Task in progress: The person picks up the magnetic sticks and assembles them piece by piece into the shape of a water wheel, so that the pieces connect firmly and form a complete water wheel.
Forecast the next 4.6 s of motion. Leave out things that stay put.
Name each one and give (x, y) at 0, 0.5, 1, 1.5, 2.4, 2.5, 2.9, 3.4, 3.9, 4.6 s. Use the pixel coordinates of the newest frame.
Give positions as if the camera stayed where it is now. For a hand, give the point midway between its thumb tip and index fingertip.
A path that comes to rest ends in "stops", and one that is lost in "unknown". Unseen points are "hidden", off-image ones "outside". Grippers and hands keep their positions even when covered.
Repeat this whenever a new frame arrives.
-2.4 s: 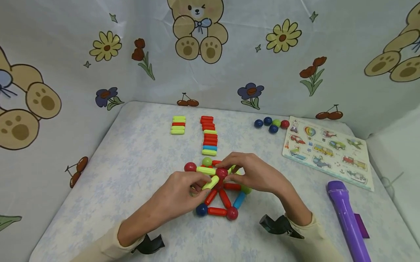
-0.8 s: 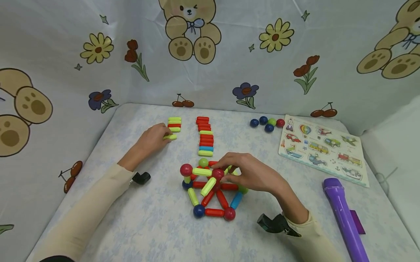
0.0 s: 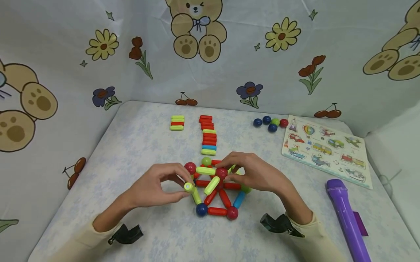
lime green magnetic stick: (189, 188) (202, 208) stops
dark blue magnetic ball: (272, 128) (272, 128) (272, 128) (272, 128) (263, 125) (255, 123) (206, 161) (199, 198) (203, 200) (203, 200)
left hand: (191, 190) (204, 209) (204, 209) (204, 208) (206, 207) (205, 206) (189, 190) (185, 177) (186, 158) (207, 154)
right hand: (224, 176) (224, 176) (244, 149) (273, 130) (265, 124) (256, 123) (209, 165) (199, 202) (203, 204) (218, 185)

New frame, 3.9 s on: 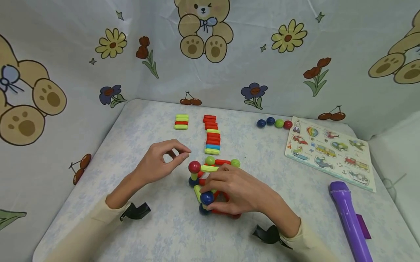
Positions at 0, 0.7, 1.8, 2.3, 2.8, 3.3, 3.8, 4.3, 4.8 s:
lime green magnetic stick: (212, 151) (213, 152) (238, 160) (242, 172) stops
light blue magnetic stick: (213, 147) (213, 147) (213, 147) (213, 147) (213, 147) (214, 148) (216, 149) (244, 144) (255, 176)
left hand: (191, 157) (211, 153) (233, 164) (239, 176) (237, 174) (215, 170) (206, 172) stops
right hand: (207, 203) (222, 184) (249, 148) (248, 147) (229, 143) (217, 151) (221, 150) (247, 148) (257, 179)

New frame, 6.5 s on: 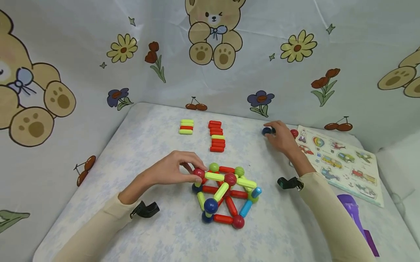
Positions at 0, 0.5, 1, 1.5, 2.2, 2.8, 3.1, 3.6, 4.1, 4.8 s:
dark blue magnetic ball: (266, 131) (265, 140) (268, 166) (264, 186) stops
red magnetic stick: (217, 149) (217, 149) (217, 149) (217, 149) (217, 149) (216, 149) (219, 152) (239, 146) (248, 185) (239, 191)
right hand: (268, 130) (267, 140) (271, 167) (266, 189) (247, 156) (217, 153) (219, 154) (241, 149) (252, 189) (246, 202)

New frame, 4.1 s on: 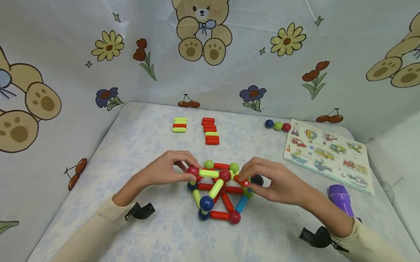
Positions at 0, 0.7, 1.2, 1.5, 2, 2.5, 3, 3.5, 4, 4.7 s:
red magnetic stick: (241, 181) (232, 188) stops
red magnetic stick: (212, 142) (212, 142) (212, 142) (212, 142) (211, 142) (231, 146) (254, 152) (247, 207) (238, 212) (237, 213)
left hand: (200, 175) (200, 175) (199, 175) (199, 175) (198, 175) (199, 175) (200, 176) (215, 186) (231, 195) (223, 189)
right hand: (245, 185) (239, 198) (245, 173) (231, 145) (216, 147) (232, 147) (256, 155) (249, 209) (240, 214) (280, 147)

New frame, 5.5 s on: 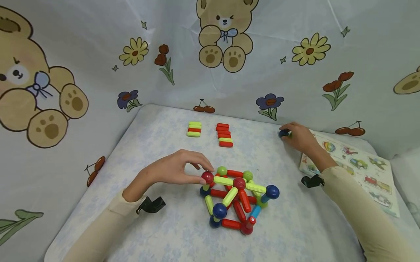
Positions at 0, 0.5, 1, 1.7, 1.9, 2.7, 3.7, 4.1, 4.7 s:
dark blue magnetic ball: (283, 134) (280, 146) (271, 206) (255, 221) stops
lime green magnetic stick: (194, 134) (194, 134) (194, 134) (194, 134) (194, 134) (194, 134) (193, 140) (195, 148) (217, 186)
right hand: (285, 134) (283, 146) (275, 208) (259, 223) (257, 220) (270, 194) (276, 193) stops

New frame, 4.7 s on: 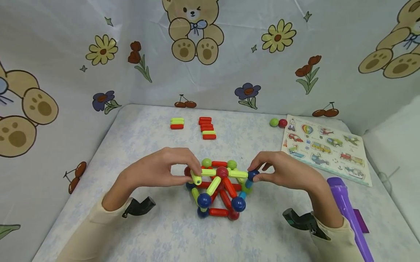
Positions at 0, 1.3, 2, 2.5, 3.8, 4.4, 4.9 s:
red magnetic stick: (177, 127) (177, 127) (177, 127) (177, 131) (222, 202) stops
left hand: (197, 180) (198, 184) (183, 129) (183, 132) (231, 206) (231, 207) (216, 157)

